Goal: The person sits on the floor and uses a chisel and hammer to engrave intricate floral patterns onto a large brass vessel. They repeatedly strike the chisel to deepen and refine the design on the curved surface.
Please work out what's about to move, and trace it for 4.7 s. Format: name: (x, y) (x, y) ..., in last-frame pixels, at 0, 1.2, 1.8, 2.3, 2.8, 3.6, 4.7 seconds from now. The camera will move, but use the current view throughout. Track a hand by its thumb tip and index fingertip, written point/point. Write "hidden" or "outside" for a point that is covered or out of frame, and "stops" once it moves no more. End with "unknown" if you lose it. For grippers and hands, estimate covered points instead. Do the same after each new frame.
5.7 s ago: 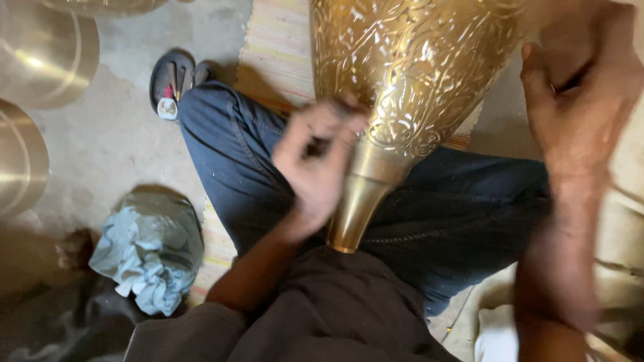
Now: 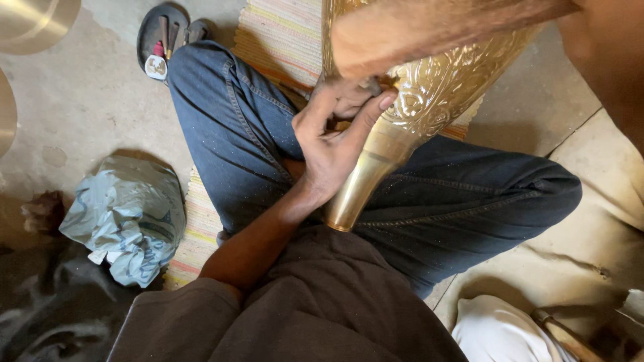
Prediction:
wooden stick mallet: (463, 22) hidden (483, 36) (487, 30) (469, 51) (478, 36) (476, 40)
left hand: (382, 103)/(366, 84) (388, 104)/(376, 74) (389, 109)/(379, 85) (386, 104)/(370, 83) (386, 107)/(370, 83) (389, 103)/(376, 87) (385, 96)/(374, 67)

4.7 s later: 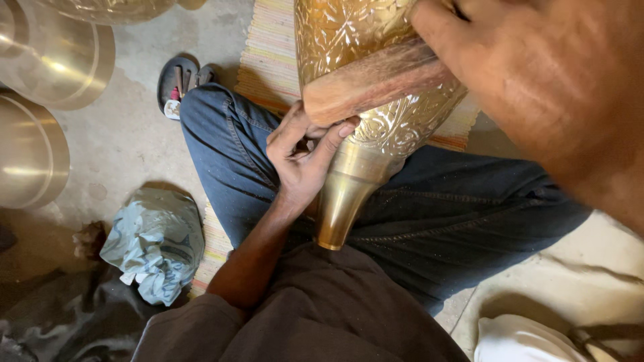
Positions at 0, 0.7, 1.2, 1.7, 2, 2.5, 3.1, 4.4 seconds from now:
wooden stick mallet: (397, 75) (363, 59) (369, 53) (382, 56) (364, 42) (378, 56) (394, 73) (421, 71)
left hand: (348, 125)/(334, 100) (346, 126)/(327, 105) (348, 128)/(333, 107) (348, 128)/(339, 106) (347, 129)/(327, 104) (346, 125)/(332, 103) (348, 127)/(336, 101) (372, 127)/(359, 106)
right hand: (449, 54)/(429, 5) (453, 45)/outside (436, 59)/outside (449, 48)/(433, 6) (439, 58)/(448, 18) unknown

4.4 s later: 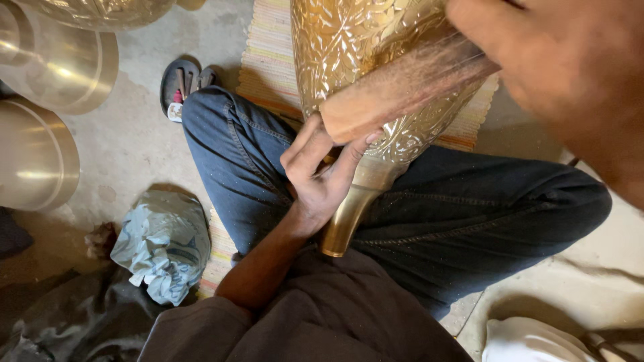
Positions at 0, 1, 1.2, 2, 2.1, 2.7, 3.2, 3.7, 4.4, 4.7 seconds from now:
wooden stick mallet: (423, 80) (415, 86) (418, 65) (429, 78) (434, 51) (430, 62) (428, 86) (434, 90) (449, 97) (452, 84)
left hand: (372, 136)/(358, 115) (368, 136)/(350, 119) (370, 132)/(353, 119) (372, 134)/(360, 113) (373, 134)/(360, 110) (368, 136)/(354, 120) (358, 141)/(342, 121) (362, 139)/(343, 114) (357, 138)/(349, 118) (362, 139)/(351, 115)
right hand: (477, 43)/(451, 4) (476, 67)/(470, 10) (485, 69)/(472, 12) (490, 66)/(476, 21) (490, 65)/(476, 18) (507, 51)/outside (492, 68)/(486, 33) (517, 64)/(493, 28) (514, 74)/(498, 42) (505, 74)/(497, 39)

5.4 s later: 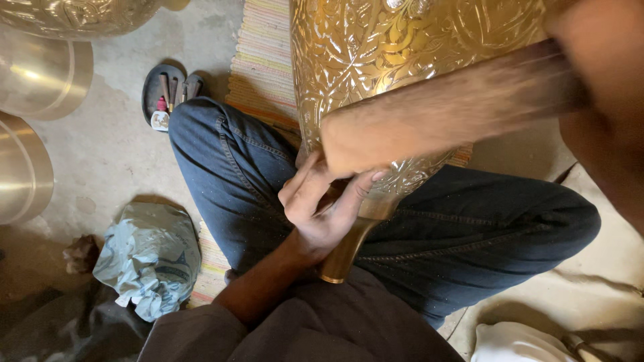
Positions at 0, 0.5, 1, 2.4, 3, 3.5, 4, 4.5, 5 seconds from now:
wooden stick mallet: (463, 104) (444, 116) (444, 122) (508, 113) (445, 120) (446, 119) (444, 123) (462, 81) (464, 90)
right hand: (525, 112)/(519, 83) (530, 108)/(514, 82) (535, 110)/(520, 86) (525, 107)/(520, 66) (525, 113)/(519, 77) (510, 92)/(501, 70) (520, 117)/(520, 87) (506, 103)/(503, 74) (525, 108)/(515, 81)

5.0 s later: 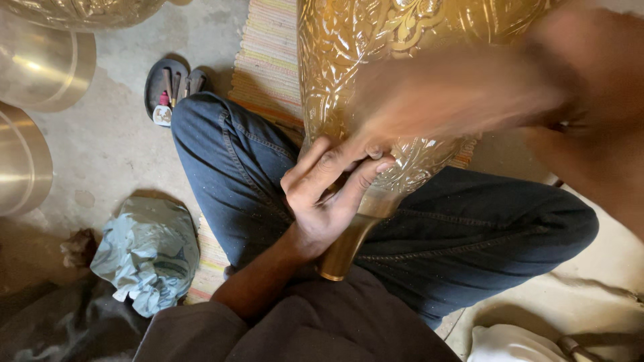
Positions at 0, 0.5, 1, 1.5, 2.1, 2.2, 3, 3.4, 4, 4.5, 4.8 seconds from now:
wooden stick mallet: (473, 90) (463, 104) (450, 123) (453, 117) (466, 107) (463, 119) (516, 34) (492, 83) (498, 86) (496, 91) (486, 85)
small metal chisel: (374, 152) hidden hidden hidden hidden hidden (410, 122) stops
left hand: (376, 164)/(367, 148) (383, 164)/(369, 139) (375, 166)/(354, 146) (374, 165)/(360, 149) (374, 165)/(365, 145) (373, 165)/(363, 141) (408, 140)/(403, 108) (408, 143)/(401, 115) (405, 143)/(402, 110) (402, 138)/(396, 115) (408, 139)/(400, 109)
right hand: (532, 110)/(524, 82) (524, 109)/(523, 76) (522, 110)/(513, 70) (518, 111)/(507, 85) (526, 111)/(520, 70) (535, 114)/(526, 74) (568, 93)/(600, 54) (540, 101)/(573, 55) (539, 101)/(578, 70) (553, 105)/(588, 71) (552, 103)/(582, 74)

